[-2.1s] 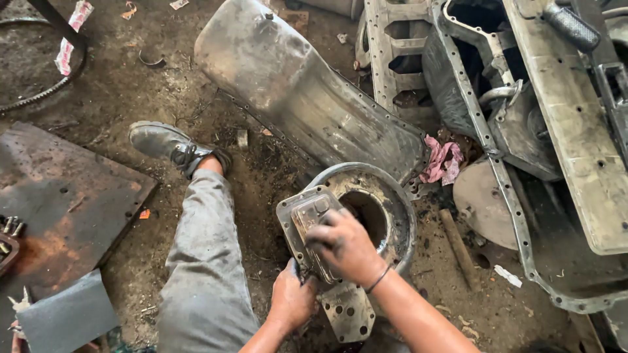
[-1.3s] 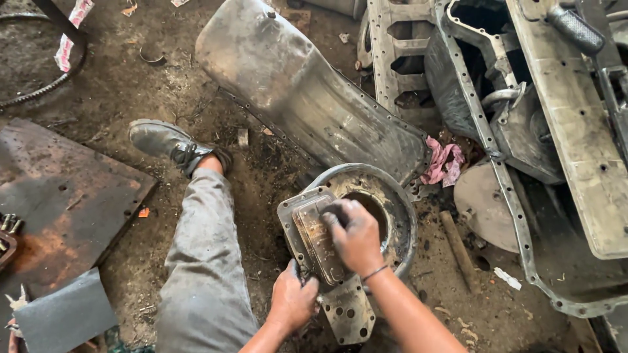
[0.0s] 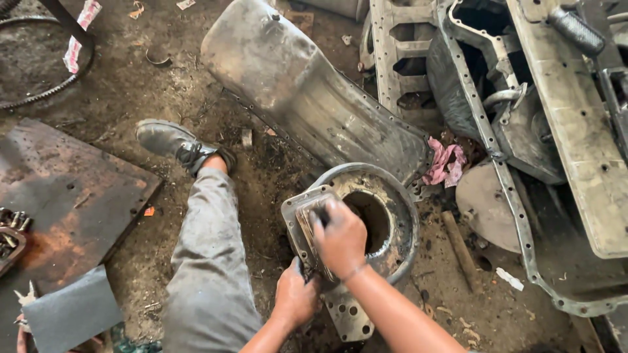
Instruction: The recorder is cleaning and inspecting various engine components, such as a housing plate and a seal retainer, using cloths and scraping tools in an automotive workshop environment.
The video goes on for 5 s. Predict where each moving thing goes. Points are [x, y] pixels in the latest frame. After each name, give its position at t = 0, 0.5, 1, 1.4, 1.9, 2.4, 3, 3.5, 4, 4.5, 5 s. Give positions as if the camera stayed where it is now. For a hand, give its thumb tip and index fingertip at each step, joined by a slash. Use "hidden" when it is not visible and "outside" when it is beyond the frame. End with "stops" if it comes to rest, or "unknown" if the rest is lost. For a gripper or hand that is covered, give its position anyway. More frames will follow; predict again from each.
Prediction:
small folded piece of dark sandpaper: [322, 215] [327, 208] [330, 208] [329, 213] [334, 225] [324, 208] [333, 215] [342, 213] [343, 207] [337, 185] [339, 204]
left hand: [316, 274]/[313, 265] [318, 281]/[312, 269] [315, 275]/[309, 264] [317, 294]/[315, 278] [318, 279]/[316, 269] [316, 274]/[310, 263] [314, 274]/[310, 264] [320, 290]/[316, 274] [317, 295]/[314, 278] [316, 275]/[312, 265] [316, 292]/[313, 279]
right hand: [315, 208]/[325, 203] [320, 207]/[332, 208] [319, 207]/[330, 208] [321, 213]/[330, 209] [327, 225]/[334, 218] [320, 209]/[327, 197] [327, 216]/[334, 212] [336, 215]/[340, 210] [337, 207]/[343, 201] [329, 190]/[335, 187] [326, 206]/[333, 204]

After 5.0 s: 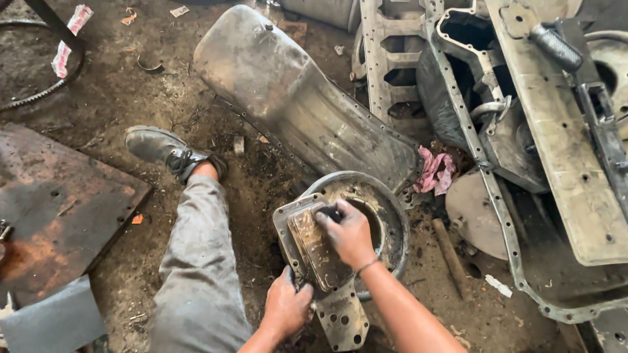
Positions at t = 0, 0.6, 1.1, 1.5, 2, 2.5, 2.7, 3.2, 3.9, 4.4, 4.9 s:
small folded piece of dark sandpaper: [331, 213] [330, 188] [353, 232] [358, 247] [353, 263] [334, 266] [336, 264] [339, 262] [316, 288] [326, 266] [338, 248]
left hand: [308, 302]/[305, 289] [308, 286]/[303, 274] [310, 288]/[302, 275] [308, 298]/[307, 282] [309, 283]/[309, 278] [305, 283]/[304, 275] [308, 289]/[304, 276] [307, 293]/[305, 283] [311, 281]/[302, 269] [305, 285]/[302, 272] [307, 298]/[306, 284]
right hand: [318, 215]/[325, 213] [318, 189]/[325, 186] [346, 231]/[350, 225] [347, 246]/[351, 244] [348, 263]/[350, 259] [336, 265]/[332, 253] [336, 267]/[330, 257] [334, 266]/[328, 257] [326, 278]/[318, 273] [327, 261]/[323, 252] [333, 254]/[327, 245]

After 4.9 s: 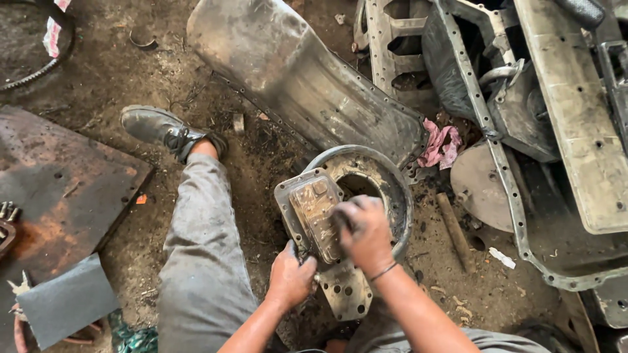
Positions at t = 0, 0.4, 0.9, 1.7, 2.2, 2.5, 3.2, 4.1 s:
small folded piece of dark sandpaper: [341, 220] [320, 247] [312, 242] [322, 232] [339, 222] [337, 225] [352, 247] [355, 222]
metal oil cooler plate with ribbed core: [322, 234] [318, 227] [314, 222] [316, 229] [322, 235] stops
left hand: [312, 270]/[311, 257] [312, 260]/[303, 246] [311, 259]/[306, 248] [311, 258]/[305, 246] [311, 259]/[306, 246] [312, 260]/[305, 249] [312, 257]/[311, 246] [313, 258]/[312, 246]
right hand: [336, 225]/[330, 217] [326, 230]/[319, 225] [320, 229]/[315, 221] [324, 225]/[320, 217] [334, 224]/[327, 216] [328, 231]/[325, 224] [351, 249]/[351, 237] [349, 224]/[355, 213]

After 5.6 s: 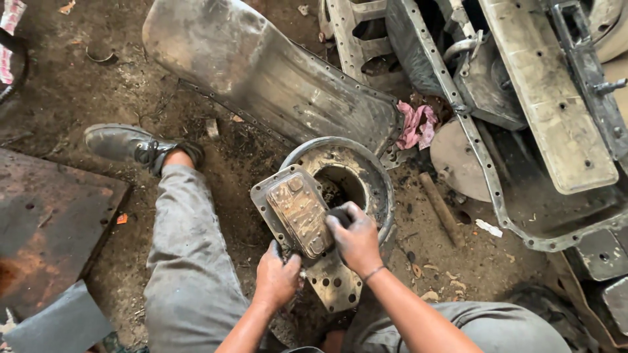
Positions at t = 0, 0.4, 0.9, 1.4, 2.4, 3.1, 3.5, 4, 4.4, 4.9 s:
small folded piece of dark sandpaper: [339, 217] [340, 214] [340, 214] [333, 196] [350, 224] [360, 237] [361, 239] [327, 263] [301, 256] [275, 171]
dirty grey rag: hidden hidden hidden hidden hidden hidden [275, 289] [317, 307] [315, 300] [286, 231]
metal oil cooler plate with ribbed core: [304, 228] [305, 230] [305, 230] [307, 228] [306, 227] [309, 227] [313, 229] [313, 229] [313, 229] [310, 203]
left hand: [295, 255]/[292, 249] [294, 255]/[294, 248] [297, 261]/[295, 247] [300, 265]/[299, 254] [300, 274]/[298, 257] [300, 269]/[298, 257] [277, 260]/[272, 265] [321, 267]/[325, 264] [283, 262]/[301, 260] [263, 174]/[267, 179]
right hand: [331, 219]/[337, 218] [331, 216]/[335, 214] [328, 214]/[333, 212] [322, 196]/[327, 196] [338, 222]/[341, 222] [353, 239]/[352, 239] [364, 235]/[358, 229] [329, 274]/[325, 248] [321, 311]/[307, 284] [294, 249]/[279, 227]

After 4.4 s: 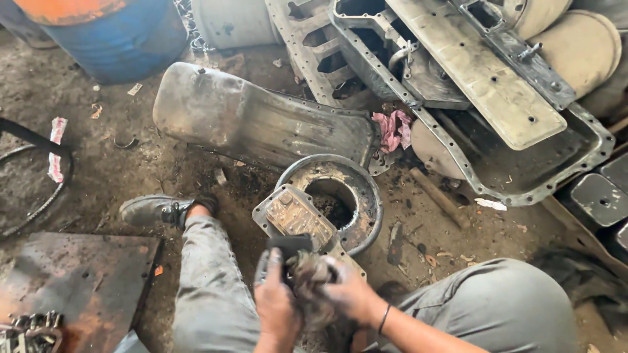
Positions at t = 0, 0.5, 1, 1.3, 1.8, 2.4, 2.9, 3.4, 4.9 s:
small folded piece of dark sandpaper: [289, 246] [268, 193] [266, 194] [267, 193] [265, 191] [266, 191] [267, 192] [267, 193] hidden
dirty grey rag: [312, 282] [275, 231] [297, 242] [298, 224] [315, 232] [337, 234] [330, 269] [351, 249] hidden
metal oil cooler plate with ribbed core: [302, 226] [305, 213] [307, 229] [307, 227] [309, 228] [313, 231] [313, 230] [316, 237] [304, 225]
left hand: [276, 254]/[291, 251] [258, 197]/[264, 202] stops
right hand: [317, 289]/[304, 272] [285, 244]/[268, 228] [313, 244]/[306, 230] [311, 235]/[305, 211] [317, 247]/[317, 223] [335, 246]/[346, 228] [346, 276]/[340, 261] [353, 257]/[354, 244] unknown

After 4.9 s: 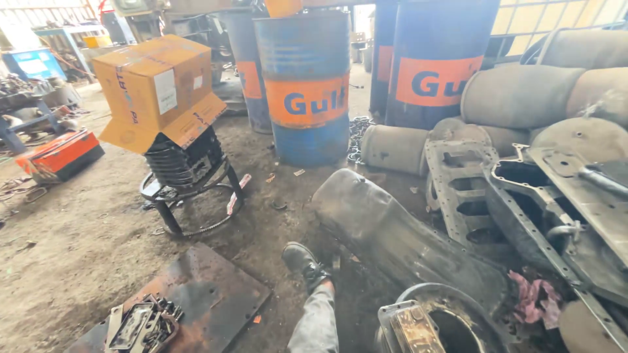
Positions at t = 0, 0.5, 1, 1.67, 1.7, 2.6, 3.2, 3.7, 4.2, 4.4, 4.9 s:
small folded piece of dark sandpaper: hidden outside outside outside outside [434, 309] [403, 300] [402, 293] [400, 293] [403, 287] [406, 273]
dirty grey rag: hidden outside outside outside outside [382, 281] [343, 289] [343, 291] [348, 298] [351, 302] [351, 303]
metal oil cooler plate with ribbed core: [414, 333] [414, 333] [414, 333] [414, 333] [414, 333] [414, 325] [402, 315] [402, 315] [403, 317] [405, 319] [407, 321]

